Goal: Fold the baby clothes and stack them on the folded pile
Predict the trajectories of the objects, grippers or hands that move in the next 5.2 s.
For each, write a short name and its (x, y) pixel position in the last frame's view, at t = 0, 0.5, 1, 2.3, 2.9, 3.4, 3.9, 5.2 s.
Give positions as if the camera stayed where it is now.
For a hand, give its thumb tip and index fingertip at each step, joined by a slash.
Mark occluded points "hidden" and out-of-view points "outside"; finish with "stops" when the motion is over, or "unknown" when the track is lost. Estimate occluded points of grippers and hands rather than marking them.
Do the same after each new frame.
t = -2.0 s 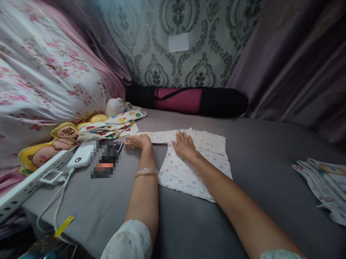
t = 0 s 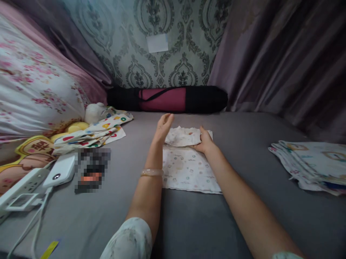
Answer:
left hand: (173, 116)/(172, 114) (169, 136)/(171, 132) (168, 137)/(169, 130) (182, 136)/(178, 131) (179, 136)/(171, 131) (175, 134)/(167, 131) (184, 137)/(179, 131) (187, 159)/(186, 148)
right hand: (200, 126)/(187, 130) (197, 136)/(195, 127) (201, 138)/(198, 128) (187, 139)/(188, 132) (191, 139)/(195, 132) (198, 137)/(204, 132) (191, 135)/(193, 129) (189, 160)/(186, 149)

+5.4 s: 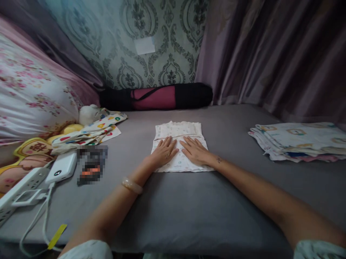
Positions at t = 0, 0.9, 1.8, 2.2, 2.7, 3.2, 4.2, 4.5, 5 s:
white patterned baby shirt: (179, 147) (180, 146) (180, 146) (180, 143) (182, 150) (182, 140) stops
right hand: (183, 150)/(180, 142) (217, 167)/(209, 172) (212, 162)/(203, 162) (217, 159)/(203, 158) (227, 167)/(212, 165) (206, 132)/(204, 135) (202, 127)/(204, 132) stops

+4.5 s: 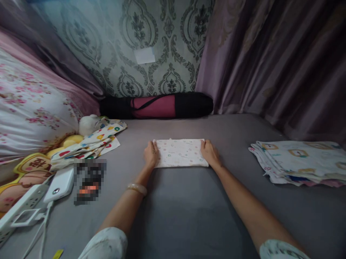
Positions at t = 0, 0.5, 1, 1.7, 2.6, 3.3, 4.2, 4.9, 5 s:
left hand: (155, 142)/(156, 146) (158, 143)/(154, 146) (175, 152)/(173, 144) (176, 150)/(175, 143) (178, 152)/(174, 144) (166, 148)/(160, 144) (164, 149)/(161, 143) (161, 149)/(162, 143) (161, 149)/(162, 143)
right hand: (203, 142)/(204, 145) (202, 143)/(204, 146) (180, 152)/(178, 144) (179, 151)/(176, 143) unknown

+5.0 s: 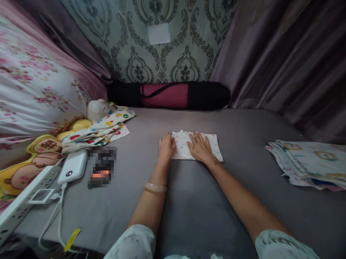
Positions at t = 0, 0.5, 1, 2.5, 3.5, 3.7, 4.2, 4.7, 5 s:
left hand: (173, 140)/(174, 134) (167, 139)/(170, 132) (161, 138)/(163, 131) (174, 139)/(177, 133) (187, 143)/(181, 135) (186, 142)/(180, 135) (181, 140)/(175, 134) (171, 135)/(173, 134) (171, 136)/(173, 134)
right hand: (188, 142)/(190, 135) (180, 142)/(183, 134) (173, 142)/(176, 134) (180, 138)/(182, 132) (193, 141)/(195, 133) (194, 141)/(196, 133) (203, 138)/(204, 134) (210, 137)/(207, 136) (209, 136)/(206, 135)

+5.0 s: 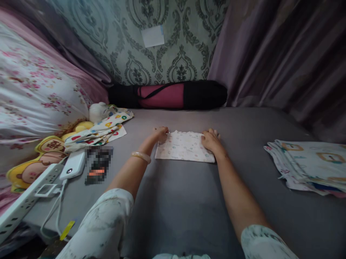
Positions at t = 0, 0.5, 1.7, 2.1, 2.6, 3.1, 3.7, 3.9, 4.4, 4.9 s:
left hand: (165, 136)/(168, 134) (165, 133)/(167, 134) (159, 149)/(167, 149) (178, 141)/(179, 134) (182, 141)/(179, 135) (182, 139)/(179, 134) (177, 137)/(173, 132) (175, 137)/(171, 132) (173, 136)/(171, 131) (165, 134)/(168, 130)
right hand: (203, 136)/(201, 135) (204, 132)/(202, 131) (207, 151)/(204, 152) (186, 139)/(185, 132) (184, 142)/(185, 135) (184, 142)/(184, 135) (193, 139)/(194, 132) (198, 139)/(202, 132) (194, 139)/(198, 133) (185, 140)/(189, 134)

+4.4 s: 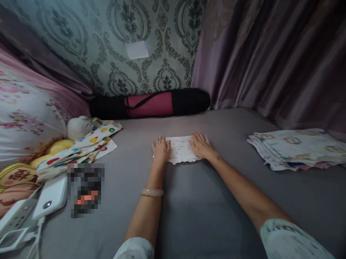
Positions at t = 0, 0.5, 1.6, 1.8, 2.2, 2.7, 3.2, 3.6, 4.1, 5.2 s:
left hand: (169, 142)/(166, 138) (161, 141)/(162, 137) (150, 142)/(153, 136) (150, 142)/(153, 136) (151, 142)/(153, 136) (154, 141)/(157, 137) (159, 142)/(162, 139) (160, 143)/(162, 140) (160, 146)/(157, 147) (162, 145)/(159, 139)
right hand: (189, 142)/(192, 136) (182, 144)/(184, 138) (165, 148)/(168, 140) (159, 147)/(162, 139) (155, 152)/(155, 142) (163, 148)/(166, 141) (174, 145)/(177, 138) (177, 147)/(180, 139) (208, 140)/(207, 141) (201, 146)/(199, 145)

